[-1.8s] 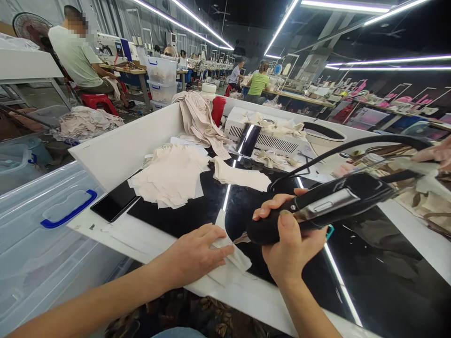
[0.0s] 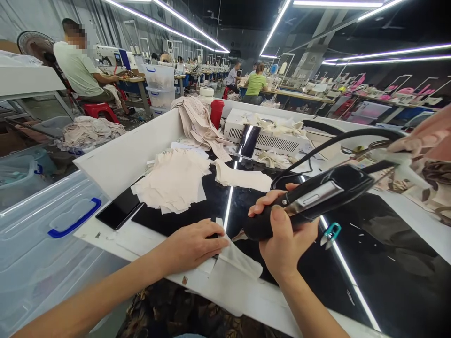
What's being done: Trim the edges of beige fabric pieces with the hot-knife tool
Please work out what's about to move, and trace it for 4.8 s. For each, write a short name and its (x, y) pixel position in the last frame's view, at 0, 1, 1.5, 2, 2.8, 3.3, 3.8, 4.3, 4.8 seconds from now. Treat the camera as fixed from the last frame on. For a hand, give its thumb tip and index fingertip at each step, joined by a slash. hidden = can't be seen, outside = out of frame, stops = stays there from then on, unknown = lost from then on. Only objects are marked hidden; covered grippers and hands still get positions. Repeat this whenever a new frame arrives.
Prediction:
black hot-knife tool: (310, 200) (284, 188) (397, 199) stops
beige fabric piece: (234, 269) (234, 272) (232, 274) (329, 313) (252, 183) (244, 178) stops
left hand: (221, 249)/(229, 245) (219, 245)/(227, 243) (223, 234)/(221, 241) (249, 233)/(246, 233) unknown
right hand: (269, 203)/(288, 191) (256, 191)/(271, 184) (362, 226)/(393, 219) (245, 224)/(240, 243) (239, 180)/(242, 179) (254, 170)/(256, 168) (245, 178)/(240, 176) (241, 182)/(236, 180) (228, 196)/(224, 195)

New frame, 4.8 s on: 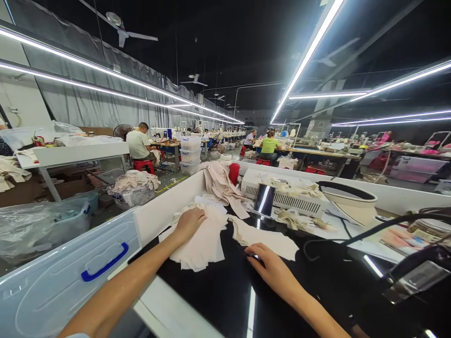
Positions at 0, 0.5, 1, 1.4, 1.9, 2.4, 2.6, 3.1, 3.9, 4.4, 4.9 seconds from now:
black hot-knife tool: (412, 280) (412, 280) (412, 280) (412, 280) (412, 280) (412, 280) (412, 280) (412, 280) (422, 287) (350, 263) (345, 262)
beige fabric piece: (201, 239) (220, 261) (215, 304) (224, 312) (224, 310) (242, 333) (249, 291) (247, 309) (236, 325) (236, 326) (232, 324)
left hand: (209, 217)/(204, 219) (225, 234)/(213, 242) (236, 266)/(224, 298) (248, 284)/(245, 311) (242, 279)/(225, 293) (256, 309)/(237, 319) (241, 283)/(231, 286) (243, 315)/(235, 323) outside outside outside
right hand: (247, 258)/(244, 256) (246, 244)/(233, 267) (240, 289)/(242, 313) (249, 314)/outside outside unknown

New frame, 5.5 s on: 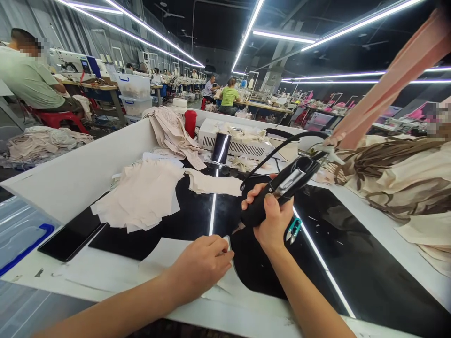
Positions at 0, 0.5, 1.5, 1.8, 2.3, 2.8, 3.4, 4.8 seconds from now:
black hot-knife tool: (279, 191) (282, 190) (277, 192) (275, 194) (274, 193) (274, 193) (271, 193) (314, 215)
beige fabric piece: (185, 255) (183, 254) (181, 256) (181, 257) (180, 256) (180, 256) (180, 256) (184, 246)
left hand: (228, 257)/(232, 258) (229, 257)/(233, 256) (223, 259)/(230, 254) (224, 259)/(230, 256) (222, 257)/(230, 256) (221, 257)/(228, 256) (222, 258)/(227, 257) (229, 267)/(235, 260)
right hand: (264, 191)/(270, 180) (265, 193)/(269, 181) (257, 198)/(264, 183) (258, 197)/(265, 183) (258, 197)/(265, 185) (257, 197)/(265, 184) (253, 199)/(260, 185) (283, 214)/(294, 197)

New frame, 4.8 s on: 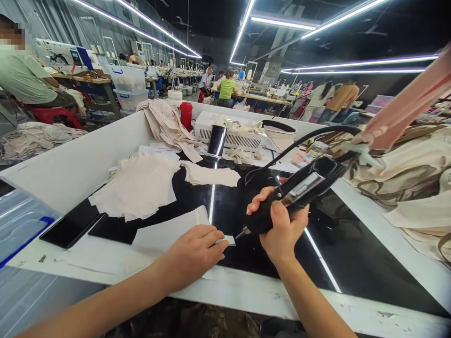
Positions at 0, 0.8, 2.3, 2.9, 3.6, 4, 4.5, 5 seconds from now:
black hot-knife tool: (292, 194) (285, 193) (291, 198) (293, 201) (273, 193) (283, 197) (283, 196) (281, 201)
right hand: (270, 198)/(282, 183) (262, 198)/(274, 183) (267, 204)/(278, 188) (269, 204)/(281, 189) (250, 196)/(262, 184) (260, 197)/(273, 186) (260, 198)/(272, 187) (258, 204)/(270, 188)

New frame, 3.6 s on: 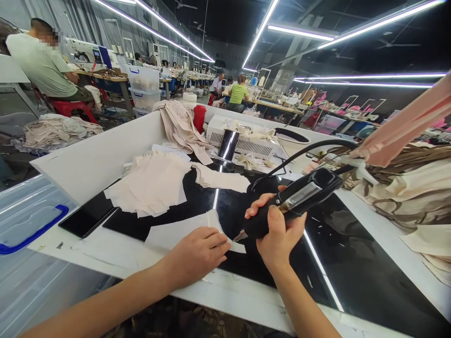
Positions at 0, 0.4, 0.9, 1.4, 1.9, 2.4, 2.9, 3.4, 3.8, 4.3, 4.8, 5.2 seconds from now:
black hot-knife tool: (292, 203) (303, 208) (303, 207) (303, 212) (313, 215) (312, 216) (304, 210) (303, 191) (308, 197) (294, 194) (287, 193) (291, 197)
beige fabric piece: (190, 230) (190, 230) (190, 229) (190, 230) (190, 230) (190, 229) (212, 230) (218, 239) (205, 259) (199, 258) stops
left hand: (227, 255)/(231, 249) (227, 253)/(231, 248) (226, 253)/(231, 248) (227, 253)/(232, 247) (227, 254)/(231, 248) (226, 254)/(230, 248) (208, 239)/(218, 237) (212, 250)/(215, 256) (228, 243)/(239, 231) (222, 247)/(230, 236) (221, 248)/(224, 236) (220, 252)/(225, 236)
right hand: (269, 203)/(280, 192) (278, 206)/(292, 196) (279, 207)/(291, 197) (278, 213)/(289, 198) (285, 215)/(299, 202) (285, 215)/(299, 202) (280, 207)/(290, 204) (273, 194)/(288, 189) (280, 197)/(293, 191) (268, 195)/(279, 195) (262, 195)/(270, 195) (260, 202)/(269, 199)

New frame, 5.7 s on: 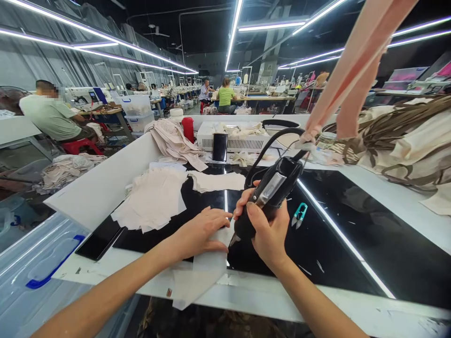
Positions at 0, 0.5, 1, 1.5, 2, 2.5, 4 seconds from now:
black hot-knife tool: (268, 195) (276, 193) (279, 202) (286, 202) (249, 178) (244, 178) (252, 186)
beige fabric piece: (206, 265) (215, 248) (208, 251) (208, 255) (208, 257) (207, 256) (211, 258)
left hand: (226, 251)/(230, 232) (204, 241)/(216, 248) (212, 226)/(221, 228) (209, 234)/(218, 233) (209, 234)/(218, 234) (209, 234)/(217, 233) (214, 243)/(221, 245)
right hand: (244, 201)/(256, 189) (249, 197)/(260, 186) (252, 208)/(262, 194) (256, 211)/(266, 193) (229, 182)/(242, 172) (225, 183)/(236, 175) (231, 190)/(243, 180)

